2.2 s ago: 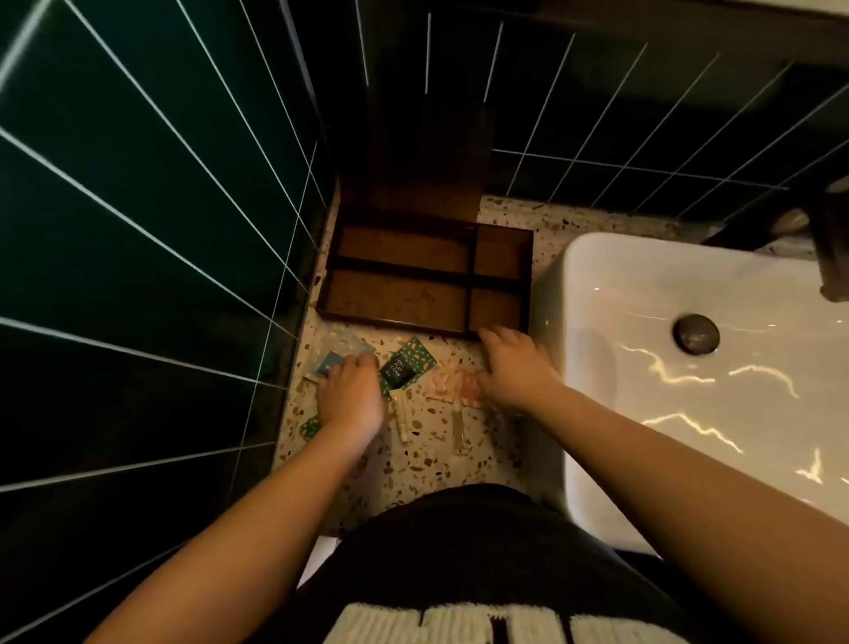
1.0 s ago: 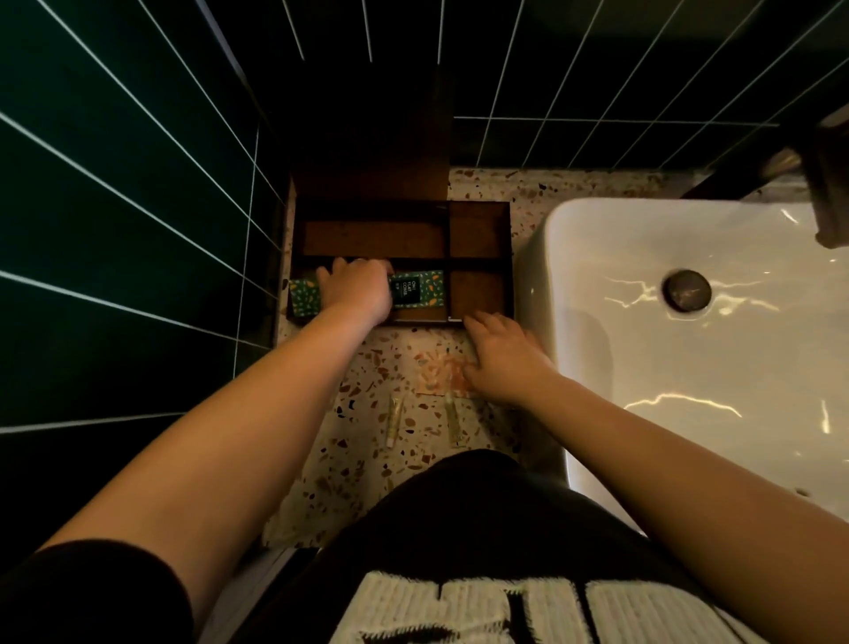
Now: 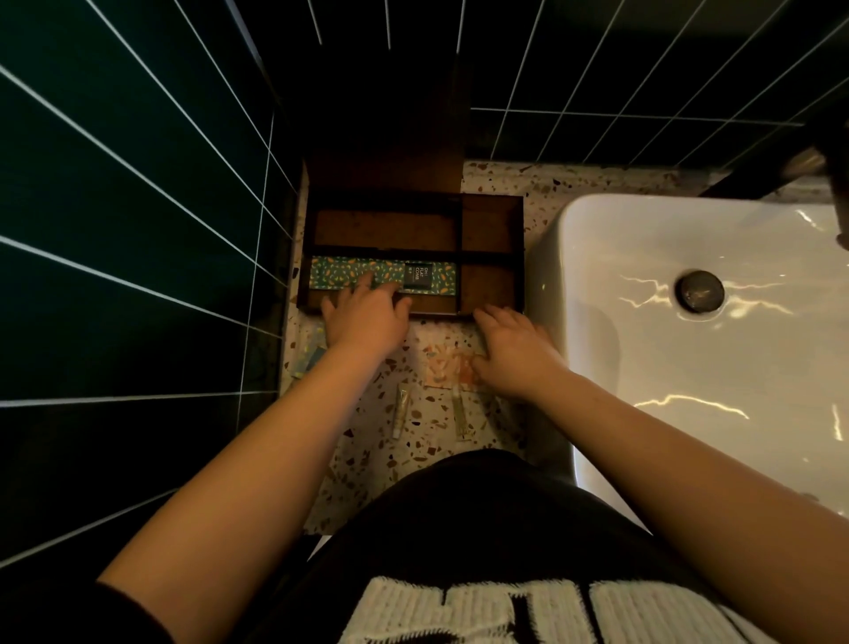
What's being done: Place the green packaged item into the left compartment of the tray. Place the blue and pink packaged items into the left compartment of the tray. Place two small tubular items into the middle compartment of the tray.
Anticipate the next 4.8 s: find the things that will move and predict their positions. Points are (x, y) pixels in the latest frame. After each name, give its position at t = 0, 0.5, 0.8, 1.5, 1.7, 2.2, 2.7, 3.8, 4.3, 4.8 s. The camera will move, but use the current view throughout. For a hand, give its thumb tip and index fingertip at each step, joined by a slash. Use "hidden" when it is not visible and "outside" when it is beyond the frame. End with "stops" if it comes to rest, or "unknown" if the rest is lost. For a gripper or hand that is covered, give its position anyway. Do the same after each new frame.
small blue packet: (312, 356) (339, 348) (333, 354) (338, 342) (336, 314) (336, 264) (345, 275) (336, 268) (334, 278) (334, 278)
small pink packet: (451, 367) (442, 365) (447, 363) (458, 340) (455, 295) (400, 264) (386, 294) stops
left hand: (406, 297)/(393, 284) (351, 355)/(337, 329) (336, 374)/(320, 338) (343, 345)/(331, 326) (328, 310)/(322, 301) (327, 258)/(315, 238) (336, 288)/(315, 235) (346, 294)/(347, 264) (392, 365)/(383, 352) (413, 407)/(404, 390)
right hand: (469, 353)/(473, 304) (458, 395)/(451, 353) (469, 382)/(466, 350) (476, 348)/(476, 347) (467, 305)/(467, 296) (415, 261)/(412, 249) (416, 274)/(401, 262) (416, 309)/(405, 294) (459, 397)/(456, 371) (468, 410)/(466, 390)

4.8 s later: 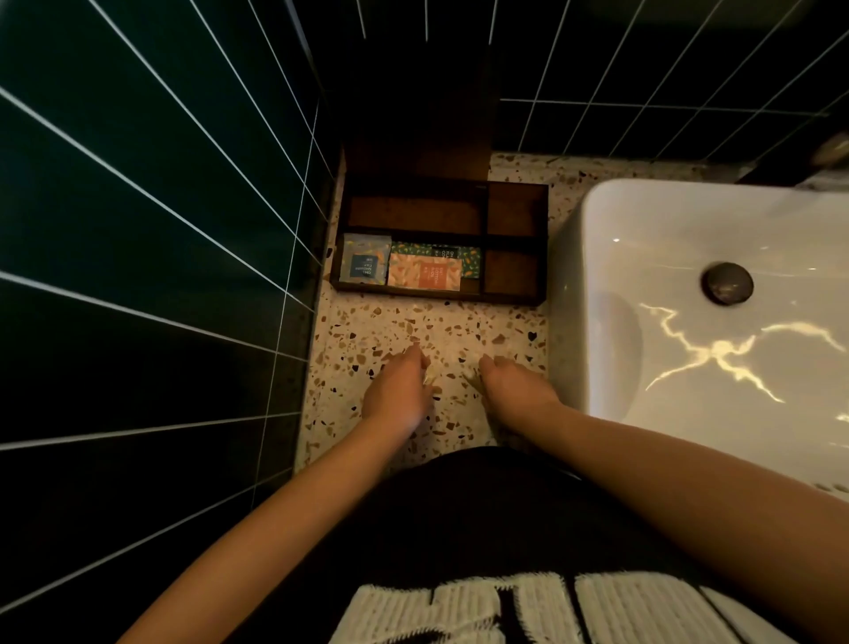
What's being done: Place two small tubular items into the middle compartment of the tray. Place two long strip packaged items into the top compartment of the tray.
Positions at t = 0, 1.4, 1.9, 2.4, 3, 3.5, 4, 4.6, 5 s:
small cream tube: (427, 392) (457, 265) (465, 272) stops
small cream tube: (480, 389) (470, 268) (474, 276) (475, 268) stops
left hand: (434, 383)/(426, 366) (454, 243)/(454, 247) (452, 266)/(455, 250) (469, 274)/(473, 271) (739, 383)/(744, 379) outside outside outside outside
right hand: (487, 388)/(485, 370) (474, 239)/(475, 237) (490, 258)/(482, 246) (535, 257)/(530, 242) (816, 396)/(800, 384) outside outside outside outside

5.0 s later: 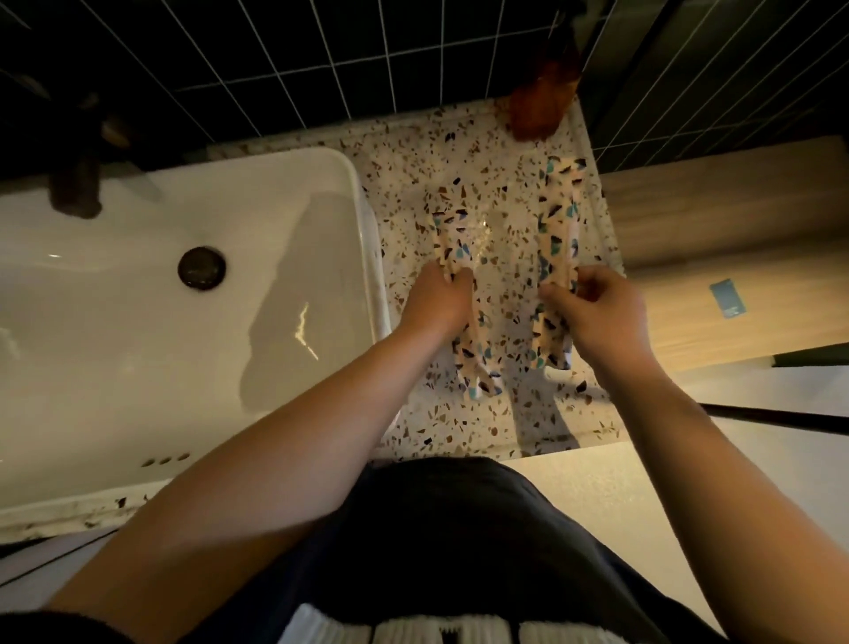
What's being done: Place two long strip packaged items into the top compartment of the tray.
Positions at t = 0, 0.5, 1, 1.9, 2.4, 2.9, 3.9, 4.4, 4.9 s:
long pink patterned packet: (466, 303) (224, 328) outside outside outside outside outside stops
long pink patterned packet: (557, 263) (310, 271) outside outside outside outside outside outside outside
left hand: (465, 263)/(468, 270) (204, 290)/(228, 301) outside outside outside outside outside outside outside
right hand: (544, 286)/(557, 278) (330, 288)/(337, 292) outside outside outside outside outside outside outside

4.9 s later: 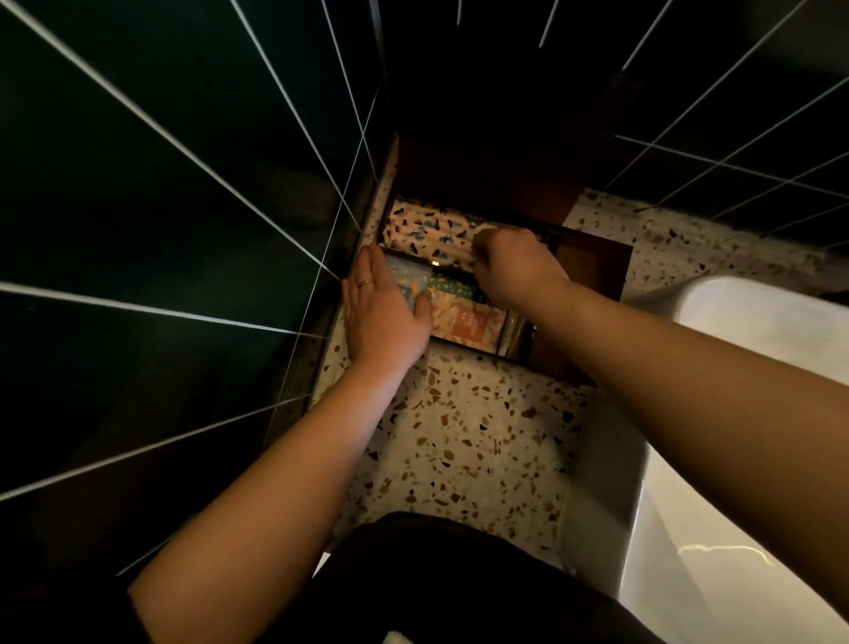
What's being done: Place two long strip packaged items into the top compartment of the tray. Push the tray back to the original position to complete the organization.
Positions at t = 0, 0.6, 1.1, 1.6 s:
long pink patterned packet: (464, 238) (486, 242) (486, 242) hidden
left hand: (425, 285)/(368, 240) (448, 182)/(397, 126) (402, 148)/(394, 125) (362, 231)/(372, 220)
right hand: (482, 262)/(480, 252) (573, 222)/(602, 184) (588, 211)/(587, 189) (555, 285)/(559, 270)

